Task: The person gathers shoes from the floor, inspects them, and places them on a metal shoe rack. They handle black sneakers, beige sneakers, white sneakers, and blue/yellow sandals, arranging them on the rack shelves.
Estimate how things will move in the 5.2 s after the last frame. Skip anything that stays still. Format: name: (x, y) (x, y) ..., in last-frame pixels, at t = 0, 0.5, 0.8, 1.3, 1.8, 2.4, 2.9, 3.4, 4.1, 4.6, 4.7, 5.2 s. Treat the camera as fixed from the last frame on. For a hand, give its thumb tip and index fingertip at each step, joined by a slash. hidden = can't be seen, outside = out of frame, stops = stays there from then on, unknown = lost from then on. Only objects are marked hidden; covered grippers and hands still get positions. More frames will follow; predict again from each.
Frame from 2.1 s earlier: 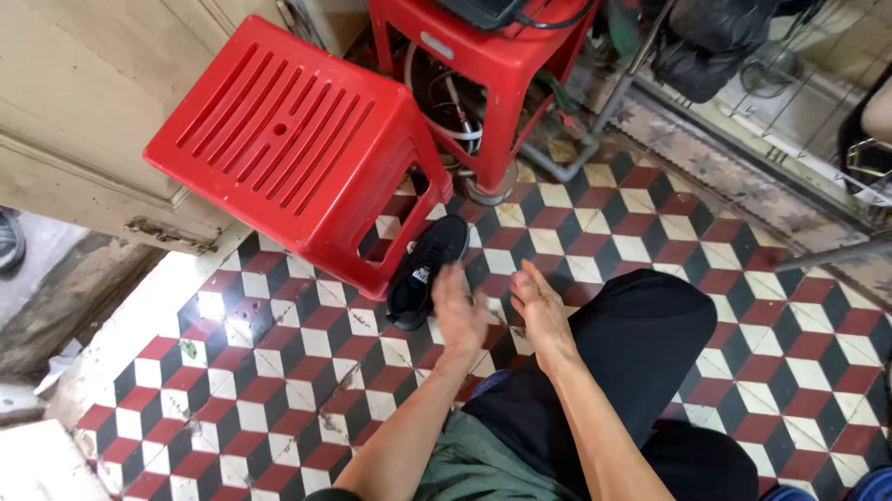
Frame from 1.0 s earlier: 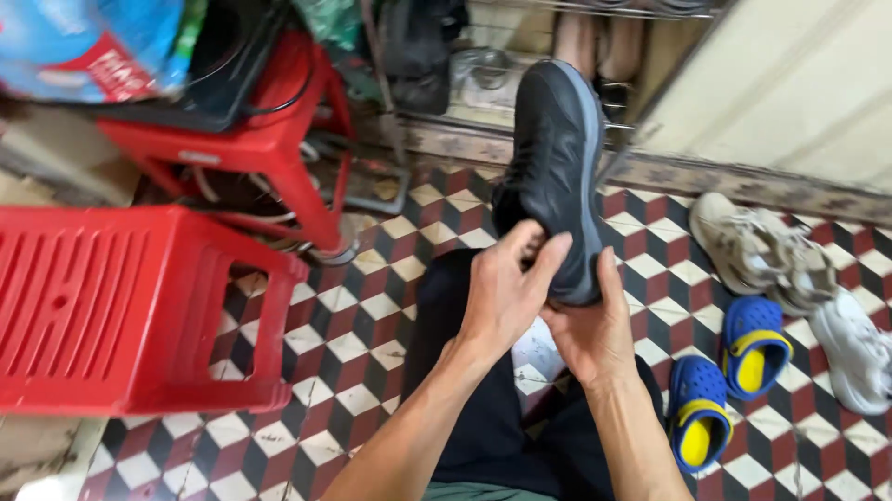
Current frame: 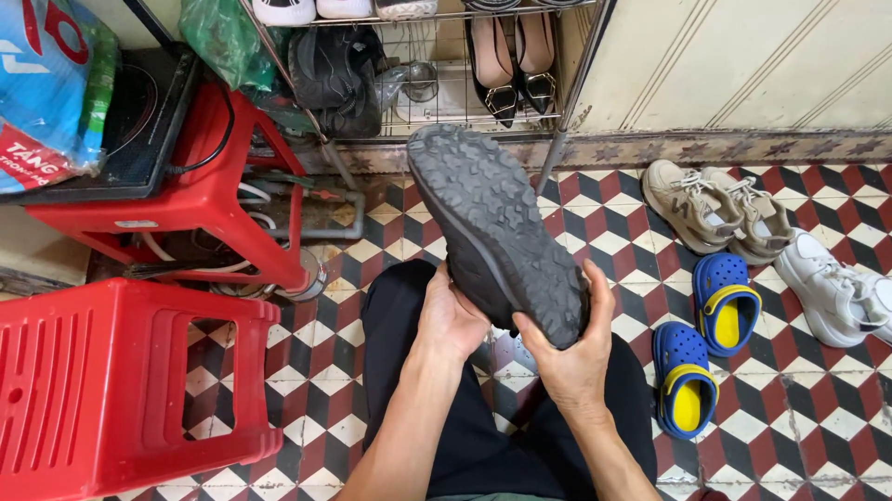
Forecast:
black sneaker with grey sole: (498, 234) (489, 239) (529, 224) (509, 244) (560, 259) (758, 269) hidden hidden hidden hidden hidden hidden
left hand: (452, 251)/(473, 249) (454, 256)/(471, 247) (489, 246)/(505, 252) (488, 267)/(512, 241) (549, 274)/(574, 254) (778, 263)/(765, 244) unknown
right hand: (514, 315)/(595, 258) (512, 330)/(580, 271) (582, 281)/(552, 290) (565, 285)/(504, 309) (613, 314)/(541, 323) (753, 376)/(681, 348) unknown

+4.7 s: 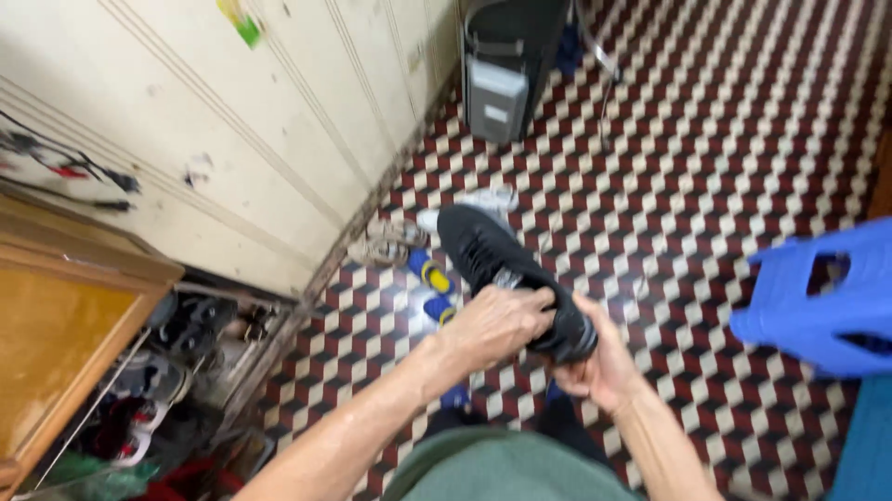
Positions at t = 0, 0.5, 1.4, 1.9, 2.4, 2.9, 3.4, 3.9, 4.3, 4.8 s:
black sneaker with grey sole: (510, 276) (574, 228) (619, 257) (626, 262) (616, 280) (586, 306) (622, 282) (770, 83) (747, 33) outside
left hand: (539, 322)/(530, 333) (586, 262)/(592, 272) (620, 291)/(625, 285) (628, 298)/(630, 289) (563, 313)/(558, 315) (614, 337)/(607, 335) (635, 313)/(644, 305) (743, 175)/(753, 161) (686, 140)/(706, 104) (769, 81)/(767, 34)
right hand: (579, 290)/(544, 338) (635, 249)/(598, 263) (679, 256)/(657, 278) (661, 316)/(671, 270) (666, 325)/(666, 280) (636, 327)/(621, 307) (679, 317)/(669, 285) (840, 164)/(763, 168) (846, 101)/(824, 92) outside

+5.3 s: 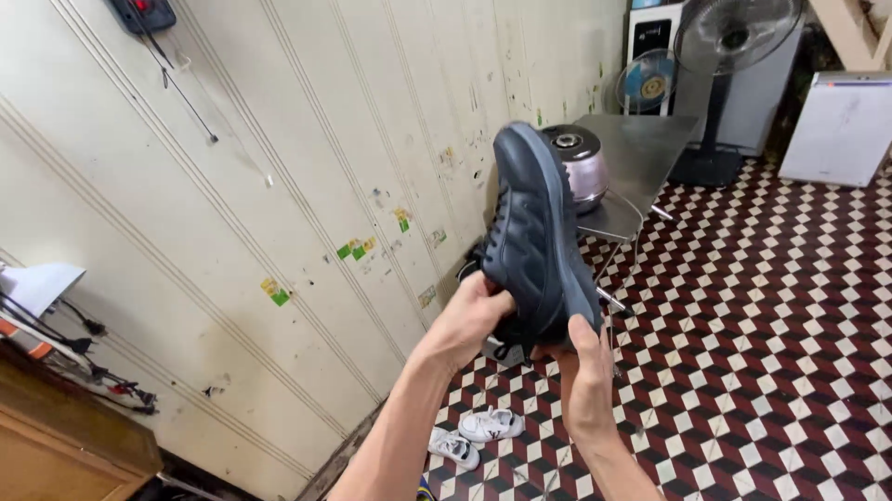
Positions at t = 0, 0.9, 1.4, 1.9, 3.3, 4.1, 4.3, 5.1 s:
black sneaker with grey sole: (539, 237) (502, 288) (502, 230) (502, 194) outside outside outside outside
left hand: (521, 298)/(532, 296) (479, 291)/(478, 303) (484, 293)/(488, 304) (529, 246)/(521, 218) outside outside outside outside
right hand: (575, 317)/(543, 320) (474, 309)/(453, 271) (640, 172)/(589, 181) (586, 159)/(585, 157) outside outside outside outside

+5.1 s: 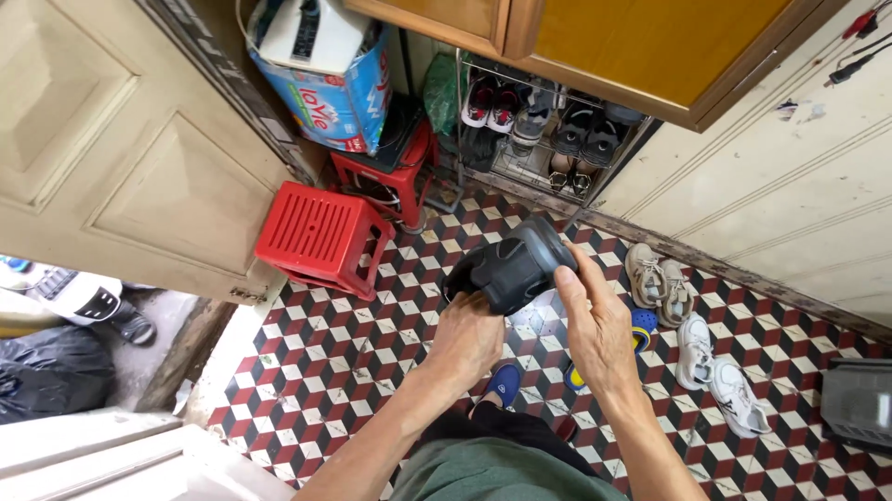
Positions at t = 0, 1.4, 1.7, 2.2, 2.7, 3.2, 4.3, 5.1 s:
black sneaker with grey sole: (511, 267) (562, 219) (562, 193) (553, 162) (555, 136) (554, 111) (558, 97) (569, 97)
left hand: (495, 323)/(499, 324) (526, 205)/(536, 191) (529, 227)/(528, 206) (551, 202)/(532, 167) (556, 155)/(544, 144) (554, 114)/(558, 115) (560, 100)/(539, 84) (576, 101)/(551, 76)
right hand: (561, 270)/(562, 243) (568, 254)/(562, 245) (556, 229)/(534, 200) (543, 216)/(556, 202) (563, 166)/(567, 153) (596, 129)/(603, 123) (639, 101)/(657, 104) (620, 103)/(656, 101)

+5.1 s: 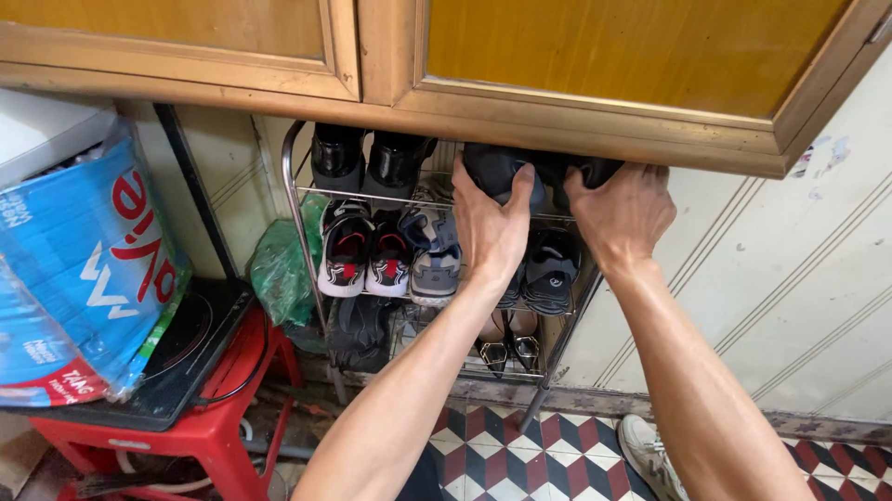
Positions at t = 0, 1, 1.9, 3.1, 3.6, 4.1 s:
black sneaker with grey sole: (499, 170) (523, 173) (509, 181) hidden hidden hidden
black sneaker with grey sole: (583, 174) (590, 184) (590, 192) hidden hidden hidden
left hand: (522, 163)/(453, 151) (548, 199)/(485, 145) (467, 182)/(452, 177) (524, 178)/(477, 161) (589, 414)/(595, 391) outside
right hand: (576, 180)/(632, 161) (567, 215)/(628, 174) (546, 279)/(588, 229) (561, 437)/(577, 407) outside outside

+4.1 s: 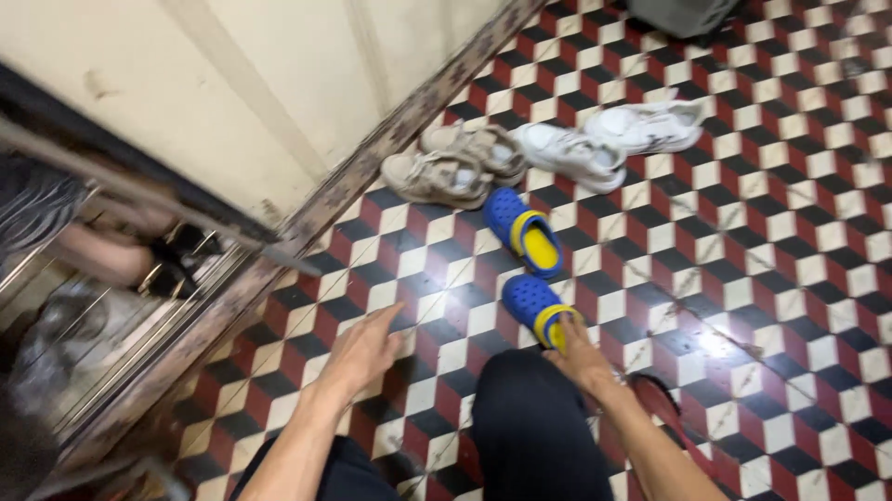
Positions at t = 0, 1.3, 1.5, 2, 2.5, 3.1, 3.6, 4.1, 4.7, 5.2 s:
beige sneaker (left foot): (435, 180) (435, 180) (435, 180) (424, 231) (316, 389) (311, 444) (332, 437) (327, 437) (321, 446) (330, 445)
beige sneaker (right foot): (477, 150) (477, 150) (477, 150) (463, 181) (356, 327) (354, 373) (374, 376) (383, 368) stops
left hand: (397, 339)/(405, 308) (477, 286)/(472, 265) (447, 290)/(444, 263) (410, 327)/(409, 317) (318, 438)/(312, 426) (368, 473)/(342, 455) (378, 471)/(364, 458) (359, 479)/(360, 466) (361, 498)/(334, 477) (388, 444)/(359, 420)
right hand: (547, 353)/(563, 314) (521, 215)/(521, 198) (479, 175)/(495, 162) (460, 207)/(475, 195) (359, 343)/(370, 330) (377, 423)/(386, 393) (420, 422)/(409, 405) (423, 421)/(419, 408) (420, 420)/(412, 407) (412, 429)/(402, 399)

